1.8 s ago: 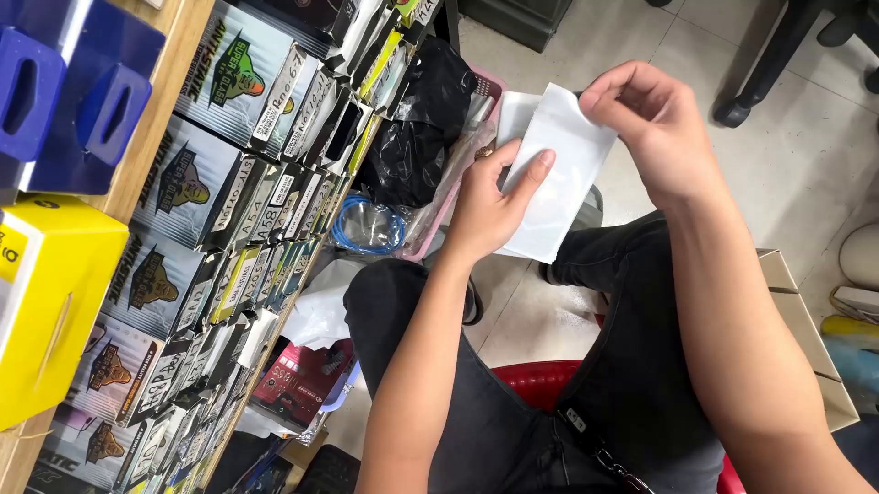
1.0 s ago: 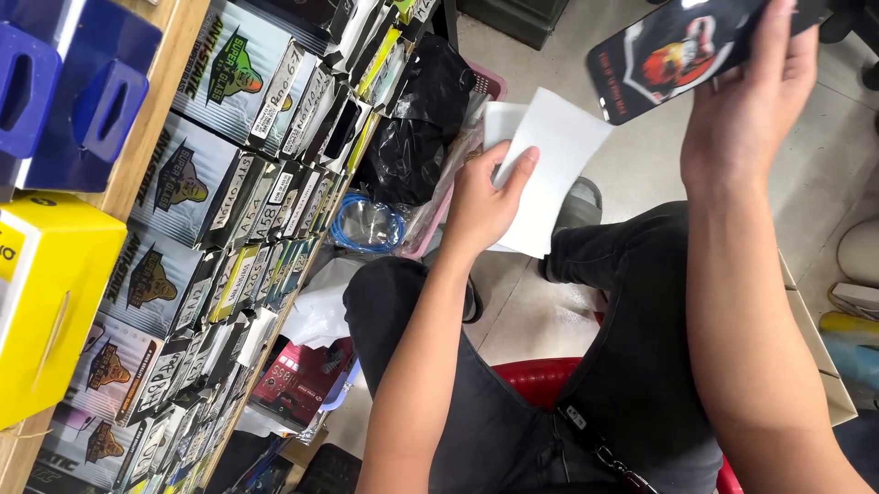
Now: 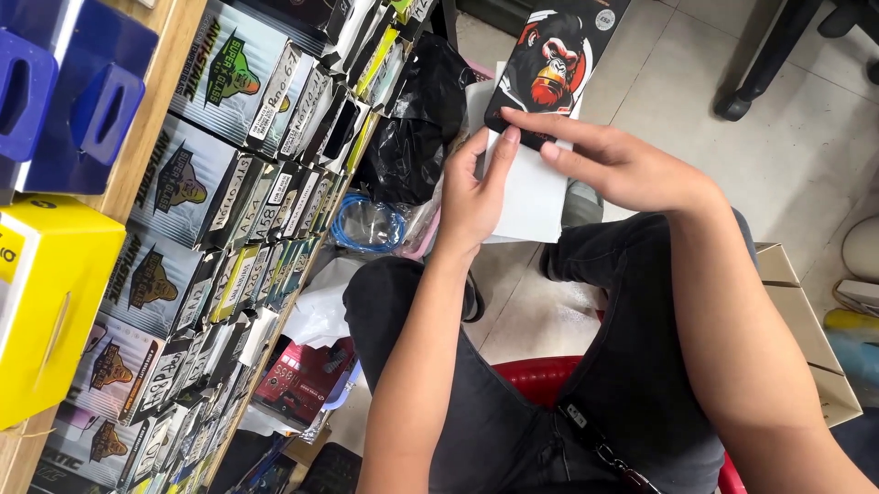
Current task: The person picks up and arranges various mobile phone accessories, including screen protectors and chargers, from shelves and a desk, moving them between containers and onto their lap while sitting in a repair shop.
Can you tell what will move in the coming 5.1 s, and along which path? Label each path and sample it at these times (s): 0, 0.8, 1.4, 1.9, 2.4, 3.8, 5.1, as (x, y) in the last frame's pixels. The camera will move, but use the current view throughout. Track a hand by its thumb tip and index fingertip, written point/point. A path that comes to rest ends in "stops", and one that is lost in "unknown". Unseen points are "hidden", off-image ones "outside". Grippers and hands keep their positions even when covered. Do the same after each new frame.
black gorilla-print screen protector: (556, 60) (579, 67) (561, 62) (580, 76) (535, 55) (585, 71) (573, 76)
left hand: (512, 132)/(506, 168) (524, 140)/(525, 167) (515, 134)/(504, 170) (529, 141)/(526, 171) (501, 127)/(509, 153) (530, 141)/(512, 178) (529, 140)/(530, 166)
right hand: (546, 153)/(505, 119) (547, 155)/(506, 124) (556, 152)/(517, 112) (624, 58)/outside (562, 144)/(521, 126) (554, 152)/(517, 118) (617, 63)/(615, 8)

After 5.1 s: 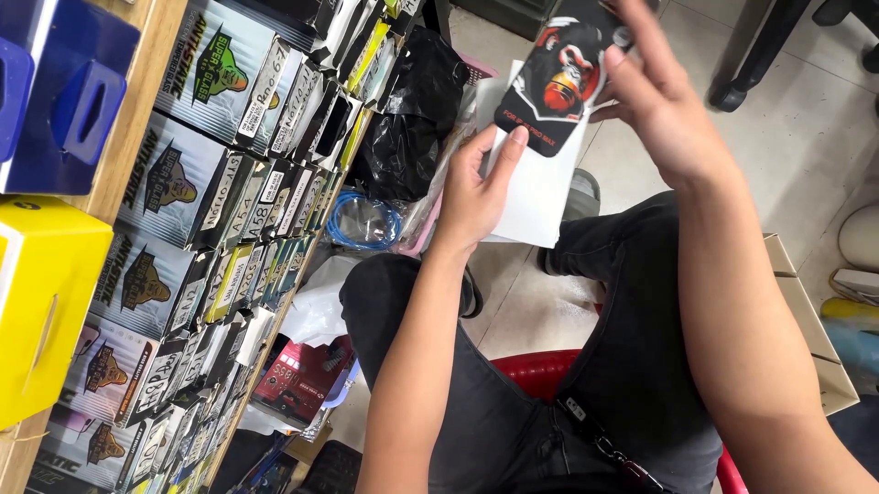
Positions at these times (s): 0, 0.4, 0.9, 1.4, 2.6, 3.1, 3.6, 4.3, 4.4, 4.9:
black gorilla-print screen protector: (566, 69) (527, 44) (576, 72) (575, 63) (574, 55) (563, 49) (566, 75) (566, 134) (563, 134) (562, 116)
stack of white paper sleeves: (533, 176) (515, 164) (539, 176) (532, 173) (530, 166) (530, 168) (514, 194) (516, 227) (515, 231) (537, 227)
left hand: (522, 133)/(524, 161) (490, 122)/(506, 135) (525, 136)/(533, 157) (522, 133)/(514, 167) (520, 128)/(514, 165) (511, 127)/(518, 146) (506, 143)/(516, 164) (507, 191)/(519, 192) (507, 188)/(517, 199) (525, 189)/(525, 209)
right hand: (610, 55)/outside (540, 165)/(503, 136) (618, 42)/outside (550, 147)/(509, 121) (591, 73)/outside (595, 72)/outside (566, 172)/(519, 130) (563, 218)/(514, 193) (576, 172)/(537, 127) (586, 122)/(573, 95)

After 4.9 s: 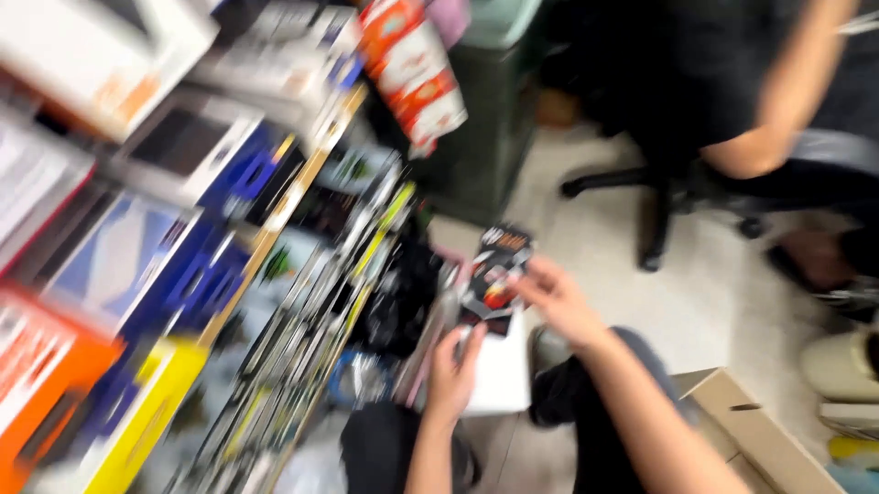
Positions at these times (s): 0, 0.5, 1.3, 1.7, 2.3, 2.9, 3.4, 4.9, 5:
black gorilla-print screen protector: (496, 279) (502, 261) (505, 248) (503, 256) (484, 287) hidden hidden hidden hidden
stack of white paper sleeves: (494, 360) (471, 358) (470, 359) (468, 363) (472, 368) (481, 428) (501, 475) outside outside
left hand: (480, 330)/(484, 346) (451, 322)/(467, 327) (455, 326)/(463, 344) (453, 327)/(462, 348) (460, 329)/(469, 346) (449, 397)/(461, 381) (471, 447)/(466, 416) outside/(492, 447) outside/(496, 453)
right hand: (510, 280)/(500, 266) (513, 262)/(511, 261) (515, 262)/(515, 244) (513, 264)/(515, 255) (495, 302)/(495, 244) (504, 389)/(489, 376) outside/(431, 479) outside outside

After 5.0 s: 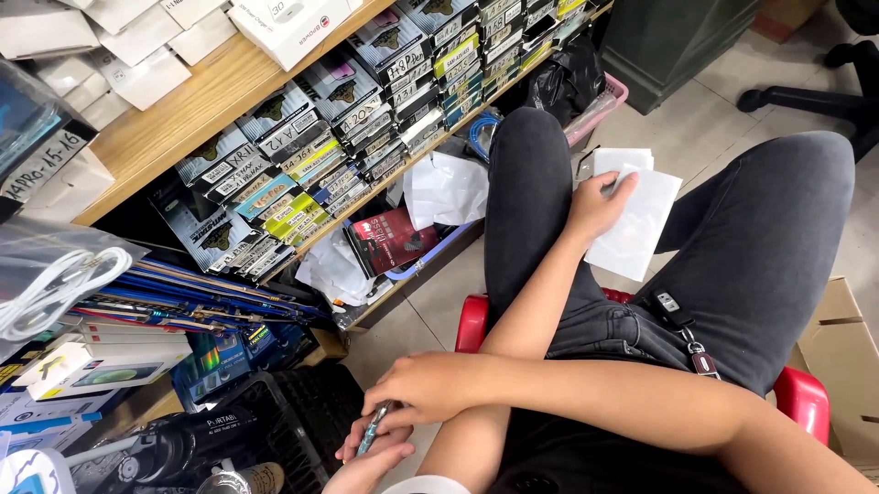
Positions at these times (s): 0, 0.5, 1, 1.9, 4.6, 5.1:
stack of white paper sleeves: (630, 220) (632, 218) (631, 218) hidden (612, 215) (611, 212)
phone in teal case: (372, 429) (368, 438) (358, 442) (465, 278) hidden hidden
right hand: (380, 429)/(374, 420) (384, 432)/(371, 419) (384, 423)/(363, 415) (493, 276)/(482, 267) unknown

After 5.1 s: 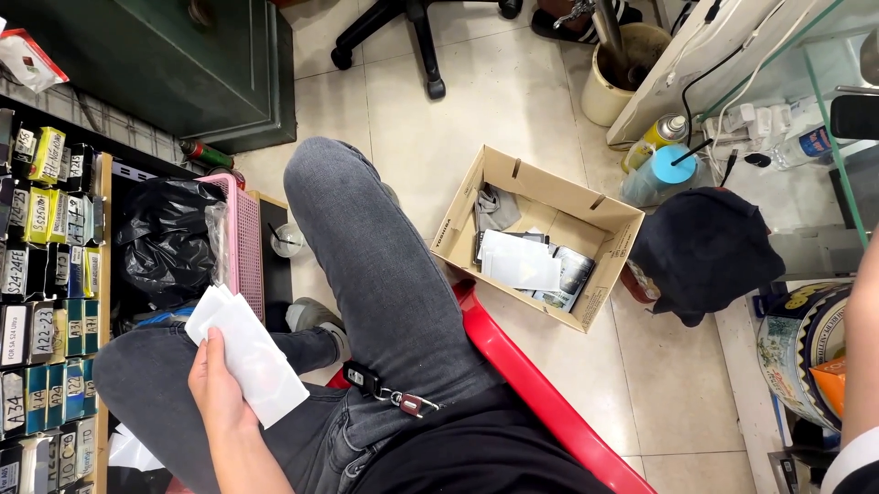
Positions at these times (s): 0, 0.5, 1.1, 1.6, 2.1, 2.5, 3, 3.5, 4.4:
black gorilla-print screen protector: hidden hidden hidden hidden hidden (262, 290) (244, 283) (281, 235) (221, 312)
stack of white paper sleeves: (249, 355) (258, 350) (273, 340) (273, 351) (283, 349) (271, 362) (278, 355) (278, 346) (264, 370)
left hand: (212, 331)/(224, 320) (222, 330)/(231, 321) (234, 323)/(236, 315) (247, 337)/(260, 326) (264, 338)/(282, 340) (251, 351)/(264, 332) (249, 344)/(268, 330) (252, 336)/(269, 325) (226, 350)/(255, 342)

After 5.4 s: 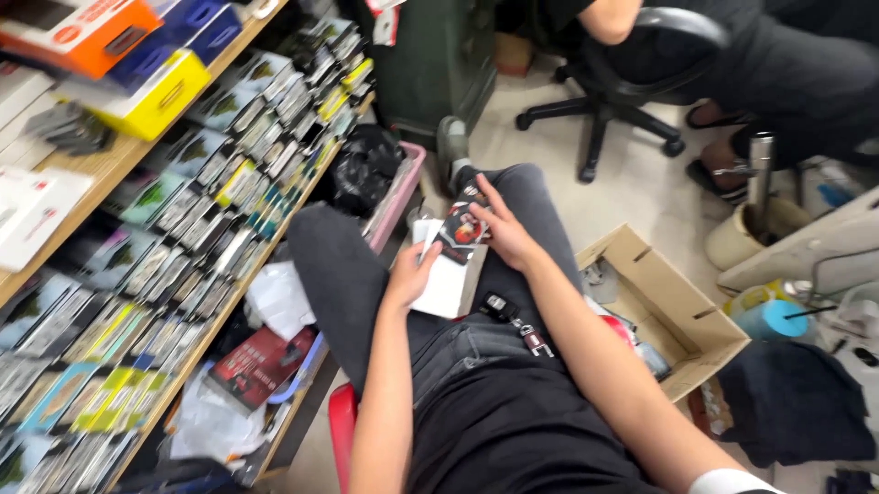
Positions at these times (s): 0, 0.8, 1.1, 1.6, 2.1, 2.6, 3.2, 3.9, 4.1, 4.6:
black gorilla-print screen protector: (466, 225) (459, 215) (458, 211) (439, 208) (444, 213) (455, 214) (451, 214) (450, 212) (451, 215) (432, 205)
stack of white paper sleeves: (441, 274) (437, 271) (437, 270) (427, 262) (431, 265) (434, 269) (432, 267) (431, 267) (433, 268) (424, 260)
left hand: (441, 242)/(442, 244) (439, 239)/(443, 245) (434, 238)/(440, 244) (421, 234)/(426, 237) (428, 235)/(433, 241) (435, 239)/(442, 246) (431, 238)/(440, 245) (426, 237)/(436, 244) (430, 236)/(439, 245) (415, 233)/(425, 239)
right hand: (466, 207)/(472, 178) (457, 231)/(445, 207) (456, 231)/(448, 208) (448, 245)/(435, 223) (463, 217)/(460, 192) (468, 207)/(492, 166) (440, 248)/(428, 218) (441, 251)/(426, 225) (450, 229)/(442, 207) (446, 251)/(429, 237)

